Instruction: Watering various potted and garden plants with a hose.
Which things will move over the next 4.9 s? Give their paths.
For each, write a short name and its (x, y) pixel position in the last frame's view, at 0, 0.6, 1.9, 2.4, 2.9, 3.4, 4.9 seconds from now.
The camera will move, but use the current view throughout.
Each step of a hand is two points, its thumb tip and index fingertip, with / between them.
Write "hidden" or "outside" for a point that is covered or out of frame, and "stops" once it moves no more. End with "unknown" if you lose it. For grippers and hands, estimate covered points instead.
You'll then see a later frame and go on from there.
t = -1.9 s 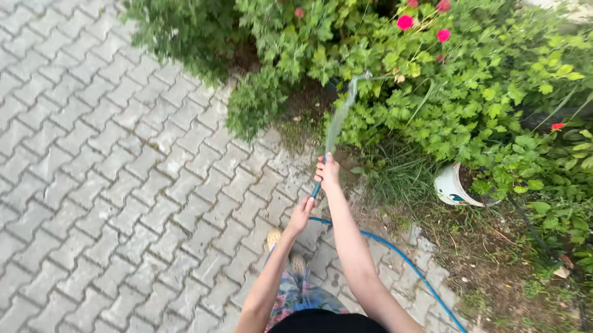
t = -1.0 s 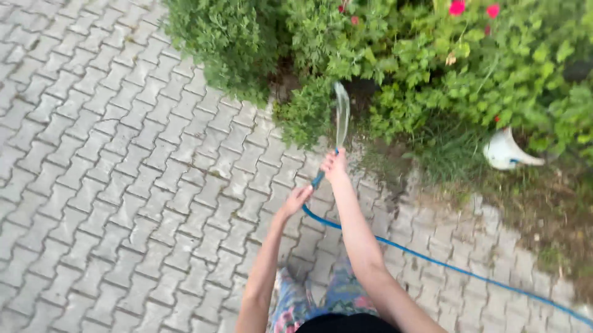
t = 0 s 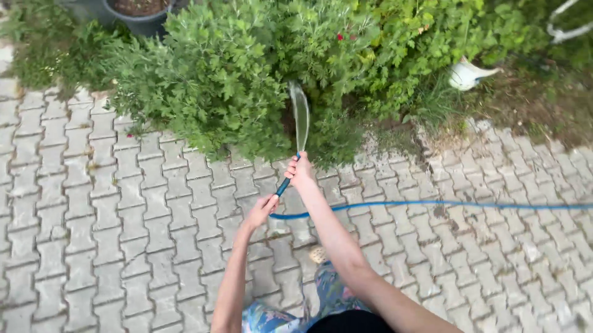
blue garden hose: (283, 187) (235, 164) (139, 131) (37, 171) outside outside outside
left hand: (277, 196)/(277, 206) (225, 171)/(224, 183) (128, 135)/(126, 148) (23, 174)/(23, 185) outside outside outside
right hand: (301, 150)/(296, 159) (266, 133)/(256, 141) (173, 108)/(162, 112) (79, 151)/(66, 155) outside outside outside

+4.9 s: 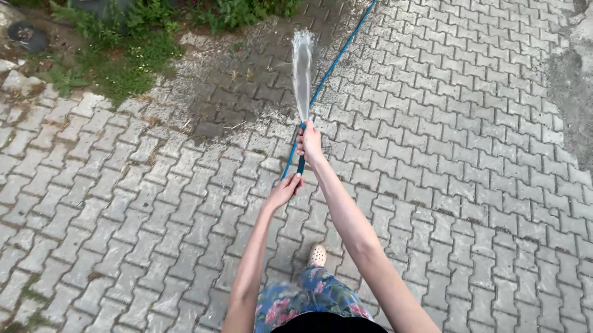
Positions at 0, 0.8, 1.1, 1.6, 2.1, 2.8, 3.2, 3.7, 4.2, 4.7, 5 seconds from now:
blue garden hose: (301, 165) (354, 67) (355, 48) (362, 39) (362, 8) outside outside outside outside stops
left hand: (300, 176)/(301, 186) (352, 69)/(356, 83) (353, 52)/(357, 65) (362, 38)/(367, 50) (362, 7)/(367, 18) outside outside outside stops
right hand: (308, 118)/(303, 132) (357, 32)/(355, 42) (353, 15)/(352, 24) (350, 13)/(350, 23) outside outside outside outside outside stops

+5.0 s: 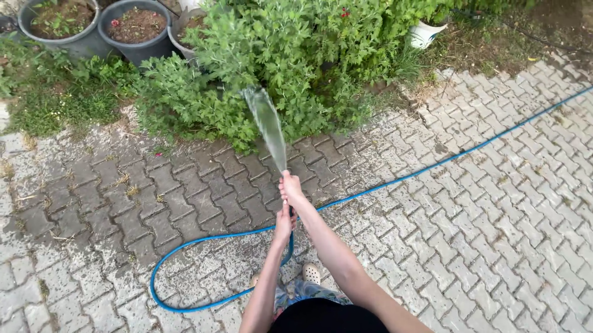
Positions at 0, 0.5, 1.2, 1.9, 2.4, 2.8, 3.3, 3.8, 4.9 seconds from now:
blue garden hose: (291, 210) (282, 206) (287, 191) (288, 200) (284, 205) (294, 196) (287, 202) (274, 203) (270, 197)
left hand: (283, 200)/(293, 214) (276, 196)/(283, 209) (281, 185)/(289, 196) (286, 192)/(294, 202) (280, 194)/(288, 205) (289, 185)/(298, 196) (279, 194)/(290, 201) (268, 192)/(277, 205) (266, 187)/(274, 202)
right hand: (284, 170)/(281, 181) (281, 167)/(277, 177) (281, 156)/(280, 167) (292, 161)/(288, 173) (283, 166)/(281, 177) (287, 157)/(287, 168) (269, 168)/(272, 179) (269, 166)/(268, 176) (269, 161)/(267, 172)

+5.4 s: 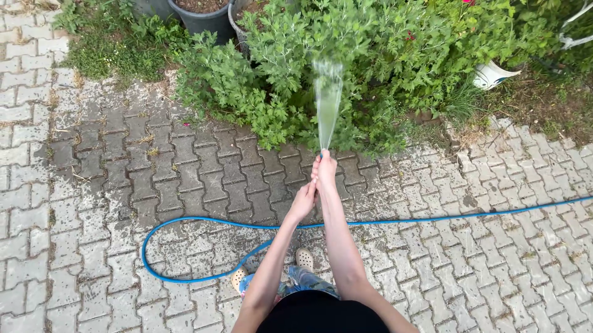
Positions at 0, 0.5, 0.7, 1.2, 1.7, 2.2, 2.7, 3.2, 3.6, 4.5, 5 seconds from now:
blue garden hose: (316, 188) (305, 193) (280, 203) (204, 198) (145, 187) (93, 137) (71, 90) (77, 39) outside (144, 5) (148, 2)
left hand: (314, 180)/(317, 194) (304, 187)/(305, 202) (278, 193)/(280, 208) (200, 195)/(202, 199) (140, 188)/(141, 192) (84, 132)/(82, 139) (58, 82)/(62, 87) (70, 36)/(72, 43) outside/(139, 1) outside/(146, 11) outside/(151, 9)
right hand: (325, 149)/(319, 161) (319, 160)/(313, 170) (293, 168)/(288, 178) (216, 164)/(212, 175) (162, 160)/(157, 169) (124, 124)/(112, 128) (106, 89)/(92, 87) (103, 28)/(90, 28) outside outside outside

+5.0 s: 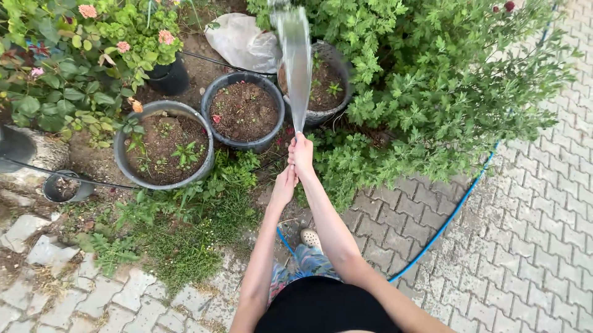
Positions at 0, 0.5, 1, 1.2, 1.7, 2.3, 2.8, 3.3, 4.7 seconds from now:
blue garden hose: (296, 173) (297, 174) (300, 175) (301, 175) (318, 174) (335, 166) (337, 166) (347, 161) (364, 150)
left hand: (292, 165)/(297, 175) (294, 165)/(300, 177) (296, 169)/(302, 179) (298, 170)/(304, 179) (312, 170)/(319, 179) (331, 162)/(336, 172) (334, 163)/(338, 173) (344, 157)/(349, 167) (360, 147)/(365, 157)
right hand: (299, 131)/(295, 144) (300, 133)/(296, 147) (303, 137)/(299, 150) (305, 137)/(301, 150) (319, 137)/(316, 151) (338, 131)/(335, 143) (340, 130)/(337, 142) (349, 124)/(347, 136) (368, 115)/(366, 126)

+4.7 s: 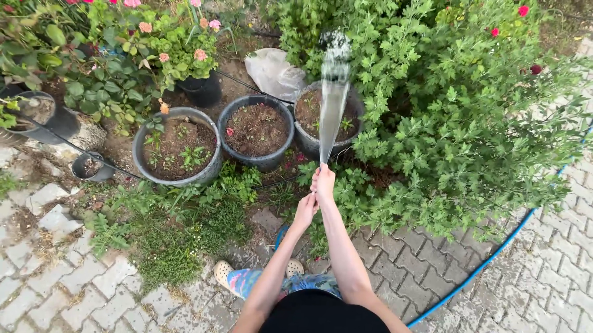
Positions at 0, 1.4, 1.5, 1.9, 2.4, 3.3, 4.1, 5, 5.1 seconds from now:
blue garden hose: (316, 196) (293, 208) (292, 207) (292, 206) (293, 208) (285, 201) (289, 183) (294, 175) (293, 176)
left hand: (314, 192)/(318, 204) (289, 203)/(297, 214) (288, 203)/(297, 214) (289, 203)/(297, 213) (290, 204)/(298, 215) (282, 196)/(289, 206) (285, 178)/(295, 185) (290, 172)/(299, 180) (290, 173)/(298, 181)
right hand: (323, 162)/(319, 173) (284, 174)/(285, 185) (284, 174)/(284, 185) (286, 173)/(285, 185) (287, 175)/(286, 186) (281, 168)/(280, 180) (280, 149)/(279, 162) (284, 143)/(285, 154) (283, 144)/(284, 155)

